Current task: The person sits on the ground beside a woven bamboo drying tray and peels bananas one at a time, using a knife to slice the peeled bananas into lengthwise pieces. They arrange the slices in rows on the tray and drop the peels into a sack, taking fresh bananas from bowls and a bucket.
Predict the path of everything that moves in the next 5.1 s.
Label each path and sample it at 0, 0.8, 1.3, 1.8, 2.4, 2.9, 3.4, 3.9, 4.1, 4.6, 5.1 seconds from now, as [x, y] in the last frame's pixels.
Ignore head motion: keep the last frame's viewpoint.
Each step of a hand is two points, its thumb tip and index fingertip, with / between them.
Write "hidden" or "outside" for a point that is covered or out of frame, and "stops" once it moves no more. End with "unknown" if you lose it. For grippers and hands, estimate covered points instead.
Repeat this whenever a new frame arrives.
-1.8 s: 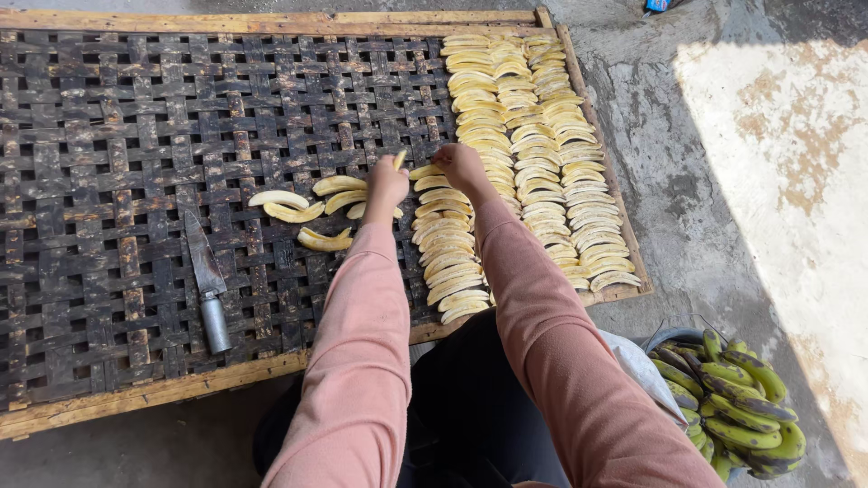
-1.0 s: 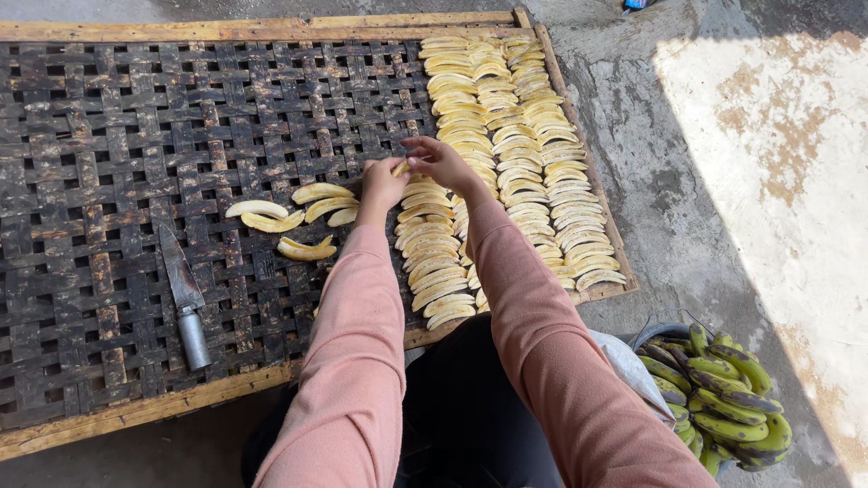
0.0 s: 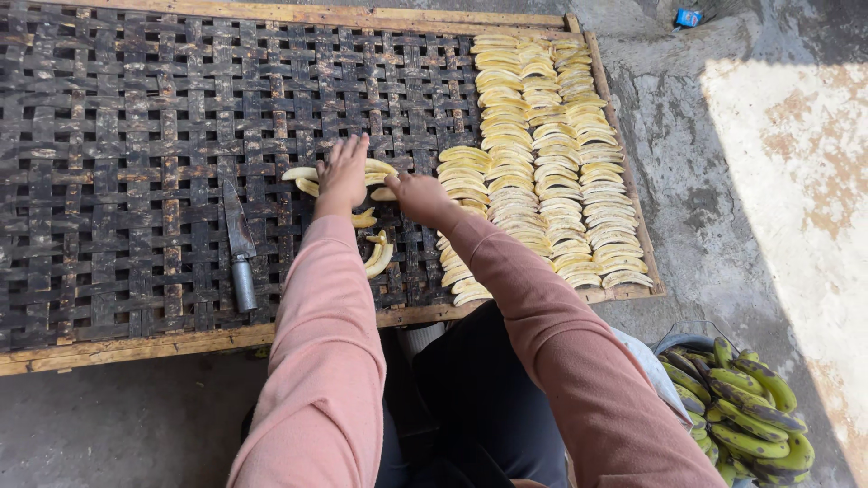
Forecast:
bunch of banana slices: [377, 174] [413, 146] [410, 134] [424, 134] [409, 138] [410, 135] [410, 137] [415, 125] [419, 144] [416, 142] [420, 132]
left hand: [350, 173]/[365, 129] [426, 141]/[416, 138] [431, 139]/[419, 133] [437, 143]/[429, 137] [407, 127]/[415, 130] [424, 135]/[420, 137] [405, 129]/[409, 125] [411, 127]/[412, 125] [404, 124]/[410, 124] [421, 141]/[405, 126] [430, 139]/[411, 127]
right hand: [398, 197]/[387, 181] [405, 138]/[406, 130] [458, 141]/[459, 135] [427, 128]/[423, 123] [440, 127]/[440, 119] [417, 124]/[412, 117] [464, 120]/[461, 116] [416, 127]/[409, 114] [434, 100]/[427, 96] [451, 112]/[458, 106] [430, 131]/[419, 121]

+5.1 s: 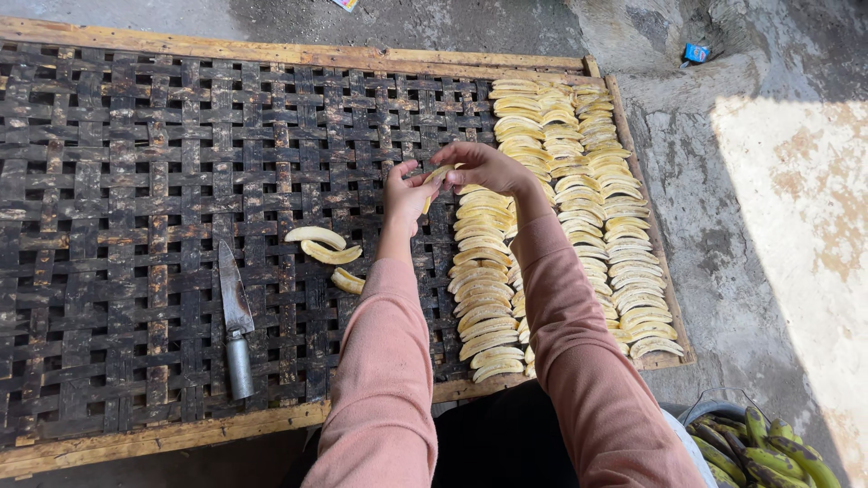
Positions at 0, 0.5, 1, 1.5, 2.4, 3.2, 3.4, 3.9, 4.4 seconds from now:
pale banana slice: [316, 233] [316, 233] [322, 238] [322, 216] [275, 213] [329, 206] [338, 205] [308, 198] [310, 199]
yellow banana slice: [331, 255] [331, 255] [331, 255] [342, 240] hidden [344, 209] [370, 217] [375, 234] [365, 234]
left hand: [438, 176]/[417, 161] [305, 213]/[302, 185] [325, 238]/[310, 209] [347, 218]/[333, 206] [287, 197]/[274, 195] [331, 201]/[330, 188] [340, 195]/[340, 183] [317, 178]/[308, 171] [318, 185]/[313, 178]
right hand: [442, 175]/[430, 163] [489, 135]/[485, 130] [314, 244]/[307, 216] [326, 203]/[323, 197] [502, 144]/[498, 138] [465, 129]/[458, 126] [414, 143]/[416, 133] [386, 240]/[374, 224] [387, 239]/[371, 226]

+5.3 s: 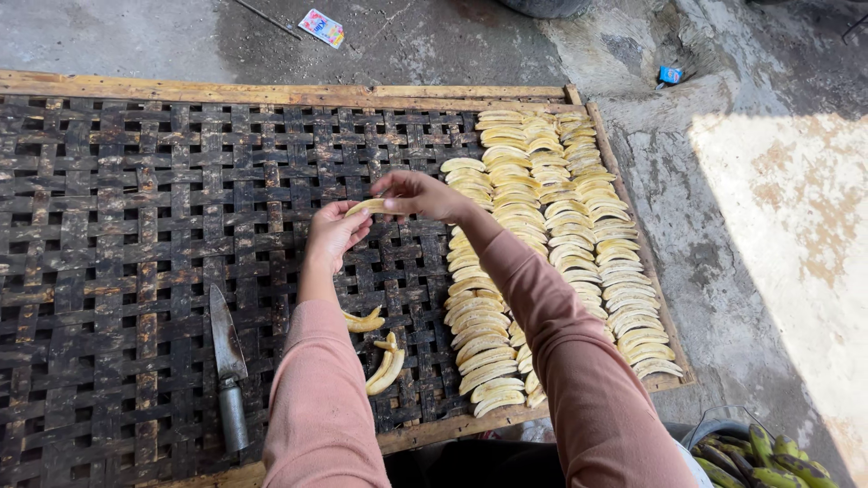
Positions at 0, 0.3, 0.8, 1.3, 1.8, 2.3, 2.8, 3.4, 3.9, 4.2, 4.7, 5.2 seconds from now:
pale banana slice: [369, 206] [436, 150] [456, 152] [463, 150] [463, 150] hidden hidden hidden hidden hidden hidden hidden
curved stacked banana slices: [362, 323] [362, 323] [365, 325] [368, 253] [349, 260] [350, 262] [349, 266] [385, 202] [452, 139] hidden hidden hidden
broken stacked banana slices: [387, 369] [387, 369] [387, 369] [387, 369] [387, 369] [387, 369] [387, 369] [387, 369] [387, 369] [387, 369] [393, 353] [366, 357]
left hand: [366, 210]/[363, 206] [382, 265]/[383, 229] [357, 340]/[356, 320] [364, 254]/[378, 256] [360, 259]/[352, 252] [355, 261]/[352, 250] [347, 273]/[346, 256] [374, 273]/[348, 243] [362, 282]/[350, 255] [362, 317]/[355, 300] [398, 369]/[378, 341] [376, 366]/[377, 344]
right hand: [387, 194]/[377, 185] [439, 134]/[435, 130] [462, 140]/[461, 131] [366, 276]/[360, 257] [365, 285]/[358, 241] [430, 142]/[426, 139] [462, 134]/[460, 131] [389, 191]/[385, 190] [462, 130]/[461, 124] [414, 259]/[406, 247] [407, 334]/[378, 326] [408, 346]/[393, 333]

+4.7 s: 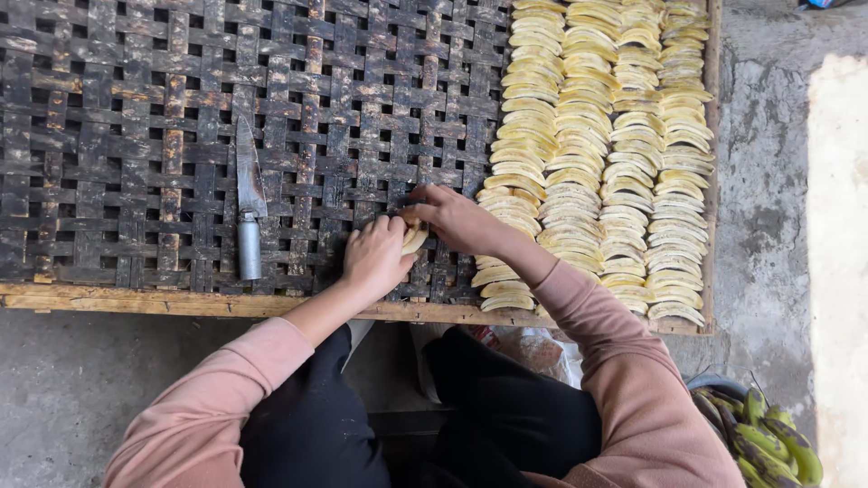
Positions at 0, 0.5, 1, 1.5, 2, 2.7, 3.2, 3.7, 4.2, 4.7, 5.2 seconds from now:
broken stacked banana slices: [412, 235] [385, 232] [377, 197] [389, 141] [403, 134] [432, 86] outside [506, 2] [517, 12] [446, 36] [349, 69]
small banana scrap: hidden [421, 232] [420, 225] [427, 225] [434, 225] [496, 108] [538, 29] [535, 33] hidden hidden hidden
left hand: [413, 259]/[398, 229] [392, 251]/[397, 232] [382, 194]/[389, 185] [402, 158]/[391, 160] [388, 145]/[389, 122] [424, 68]/[424, 70] outside [498, 11]/[489, 10] [508, 33]/[495, 17] outside [332, 11]/[354, 32]
right hand: [429, 227]/[402, 213] [427, 240]/[415, 223] [416, 232]/[420, 212] [407, 243]/[404, 222] [432, 233]/[428, 225] [518, 83]/[519, 80] [539, 16]/[544, 12] [542, 27]/[539, 18] [549, 25]/[542, 18] [528, 17]/[534, 7] [386, 238]/[376, 208]

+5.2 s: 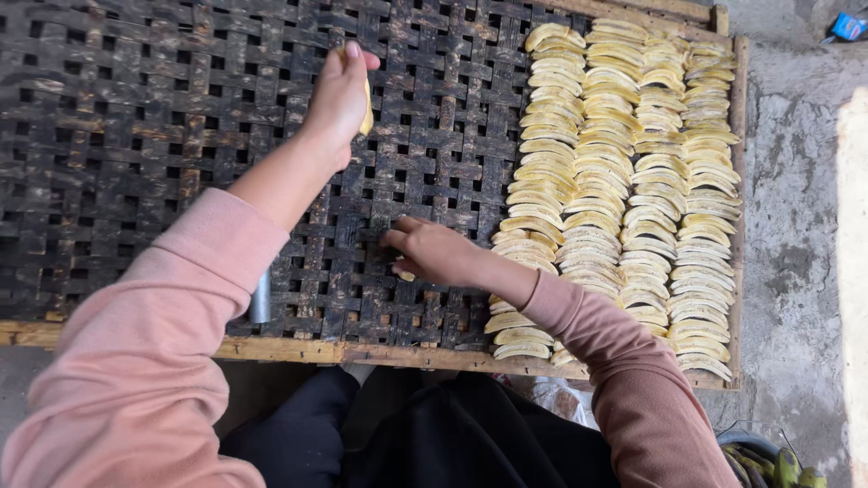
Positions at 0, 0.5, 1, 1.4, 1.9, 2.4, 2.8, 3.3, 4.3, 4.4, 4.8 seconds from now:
broken stacked banana slices: [366, 108] [425, 99] [553, 34] [559, 55] hidden hidden hidden hidden hidden hidden hidden
small banana scrap: [406, 274] [469, 171] [537, 139] [592, 113] [563, 26] [532, 39] hidden hidden hidden hidden hidden
left hand: [352, 48]/[373, 66] [432, 96]/[427, 86] [543, 21]/[535, 26] [546, 50]/[538, 48] [554, 41]/[560, 30] [515, 41]/[511, 41] [520, 27]/[518, 30] [559, 68]/[565, 57] [609, 473]/[616, 466] [611, 478]/[618, 471] [602, 449]/[611, 440]
right hand: [398, 269]/[388, 238] [472, 158]/[471, 153] [609, 149]/[612, 144] [595, 118]/[601, 115] [562, 25]/[564, 26] [547, 52]/[547, 47] [559, 56]/[553, 49] [618, 203]/[621, 187] outside outside outside

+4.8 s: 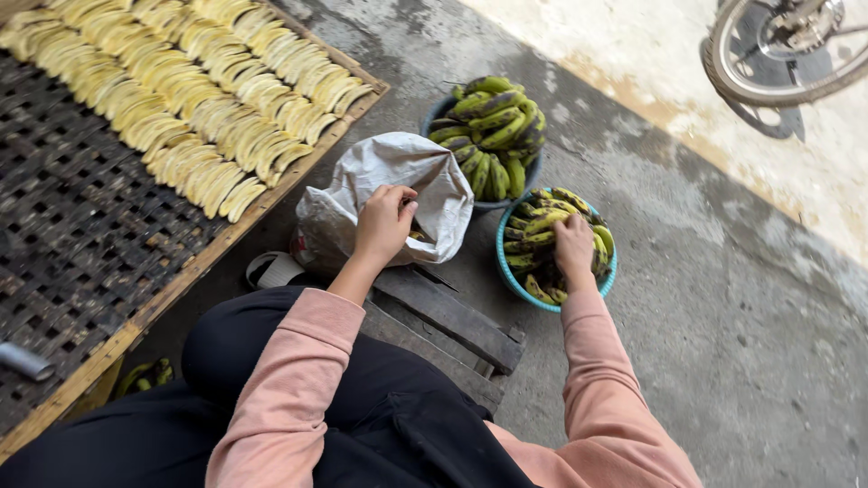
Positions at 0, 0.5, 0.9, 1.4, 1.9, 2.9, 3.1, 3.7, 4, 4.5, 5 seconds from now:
kitchen knife with metal handle: [16, 358] [16, 358] [16, 358] [186, 226] [313, 128] [423, 165] [439, 174] [439, 203] [423, 175] [435, 170] [418, 160]
small yellow-green banana: [542, 239] [348, 178] outside outside [248, 148] [386, 169] [392, 159] [366, 147] [390, 158] [390, 163] [400, 166]
left hand: [414, 205]/[413, 195] [358, 171]/[357, 170] outside outside [272, 160]/[240, 140] [403, 183]/[406, 169] [401, 171]/[411, 160] [354, 132]/[360, 124] [394, 150]/[387, 133] [394, 155]/[382, 134] [400, 159]/[405, 142]
right hand: [559, 234]/[556, 227] [355, 210]/[359, 190] outside [4, 314]/outside [295, 150]/[298, 140] [430, 182]/[420, 180] [450, 167]/[428, 179] [449, 185]/[425, 197] [410, 188]/[409, 184] [418, 187]/[417, 182] [412, 179]/[416, 179]

